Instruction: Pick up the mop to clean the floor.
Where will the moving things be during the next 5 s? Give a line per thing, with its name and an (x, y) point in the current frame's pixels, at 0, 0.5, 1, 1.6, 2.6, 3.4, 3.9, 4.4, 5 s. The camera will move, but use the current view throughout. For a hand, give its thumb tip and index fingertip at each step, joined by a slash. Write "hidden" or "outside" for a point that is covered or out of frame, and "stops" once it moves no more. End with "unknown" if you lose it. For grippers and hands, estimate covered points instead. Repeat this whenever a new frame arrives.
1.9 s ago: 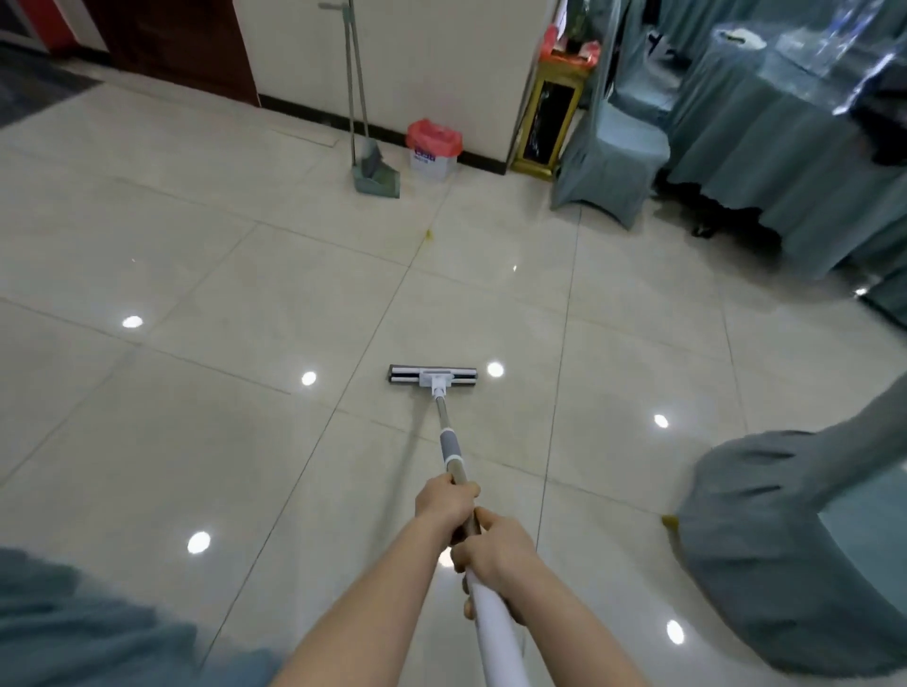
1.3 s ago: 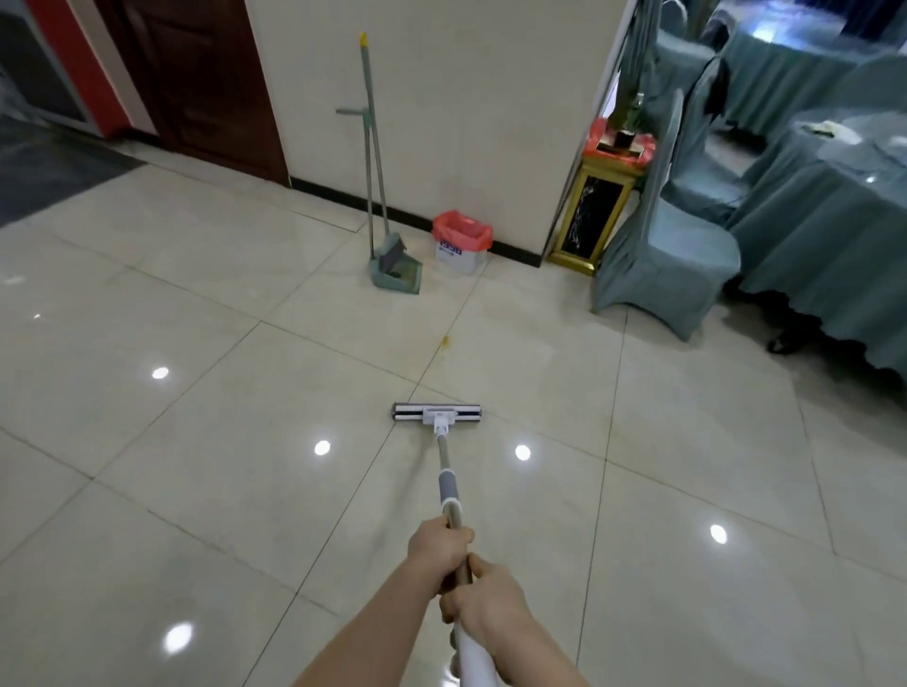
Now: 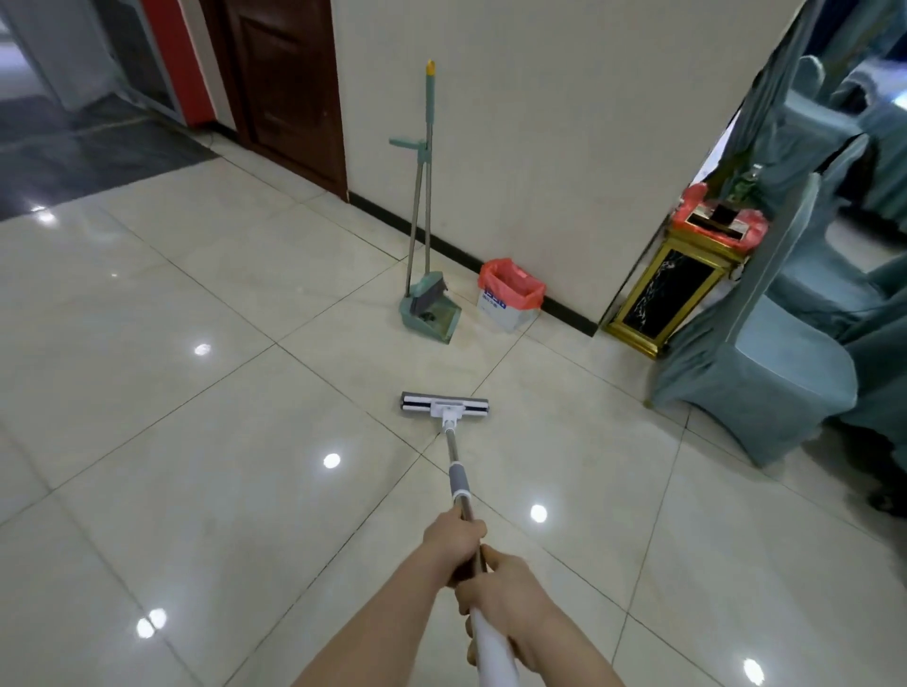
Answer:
white sponge mop with metal pole: (461, 493) (499, 623) (516, 432) (588, 385) (591, 350) (385, 206) (328, 147) (272, 129) (256, 159)
left hand: (482, 529)/(479, 525) (520, 648)/(514, 643) (540, 453)/(517, 445) (603, 405)/(574, 402) (601, 366)/(581, 368) (399, 222)/(393, 229) (342, 166)/(339, 173) (287, 147)/(284, 153) (275, 184)/(276, 192)
right hand: (472, 611)/(453, 586) outside (580, 509)/(551, 495) (668, 435)/(641, 422) (658, 384)/(635, 370) (412, 220)/(399, 222) (344, 153)/(336, 151) (276, 131)/(273, 128) (243, 165)/(241, 153)

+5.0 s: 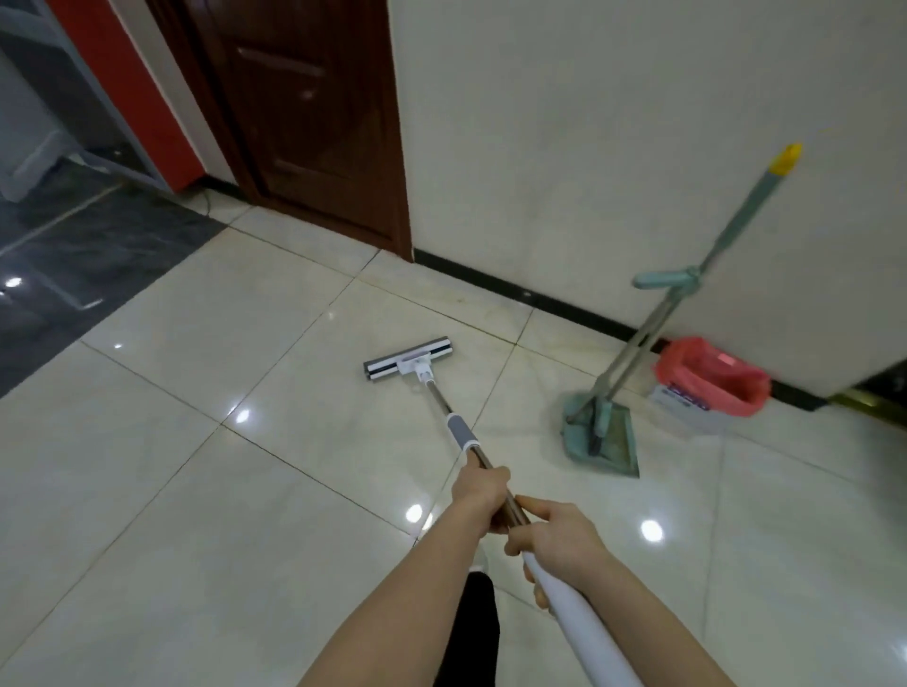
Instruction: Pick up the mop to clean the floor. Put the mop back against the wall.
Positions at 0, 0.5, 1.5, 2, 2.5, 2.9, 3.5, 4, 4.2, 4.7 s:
white sponge mop with metal pole: (471, 446) (530, 593) (361, 285) (171, 404) (27, 421) (149, 256) (95, 254) outside outside outside
left hand: (504, 472)/(486, 459) (565, 610)/(547, 573) (376, 333)/(387, 323) (222, 453)/(252, 434) (107, 467)/(146, 453) (190, 307)/(213, 304) (132, 303)/(162, 297) outside outside outside
right hand: (516, 552)/(497, 515) outside (323, 349)/(325, 326) (117, 503)/(138, 476) outside (103, 314)/(121, 298) (47, 312)/(61, 297) outside outside outside

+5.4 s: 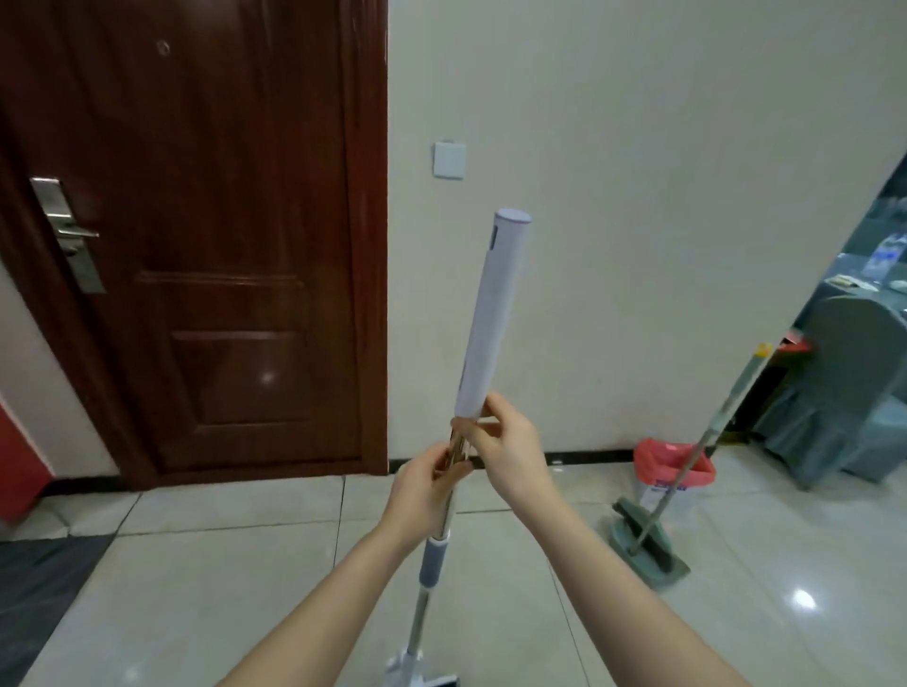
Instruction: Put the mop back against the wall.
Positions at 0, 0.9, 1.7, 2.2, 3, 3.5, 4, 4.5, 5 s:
white sponge mop with metal pole: (446, 510) (503, 327) (483, 323) (468, 327) (478, 360) stops
green broom and dustpan set: (685, 470) hidden hidden hidden (710, 433) (685, 424) (632, 392) (597, 360) (596, 348)
left hand: (470, 461)/(472, 457) (521, 268)/(524, 272) (494, 264)/(501, 264) (497, 268)/(481, 264) (739, 413)/(722, 403) (690, 411)/(691, 399) (616, 373)/(621, 368) (584, 341)/(589, 342) (596, 345)/(587, 336)
right hand: (458, 422)/(460, 416) (516, 232)/(520, 226) (496, 235)/(496, 232) (532, 242)/(530, 240) (749, 346)/(741, 342) (721, 343)/(714, 331) (656, 316)/(656, 307) (618, 302)/(622, 297) (607, 295)/(614, 292)

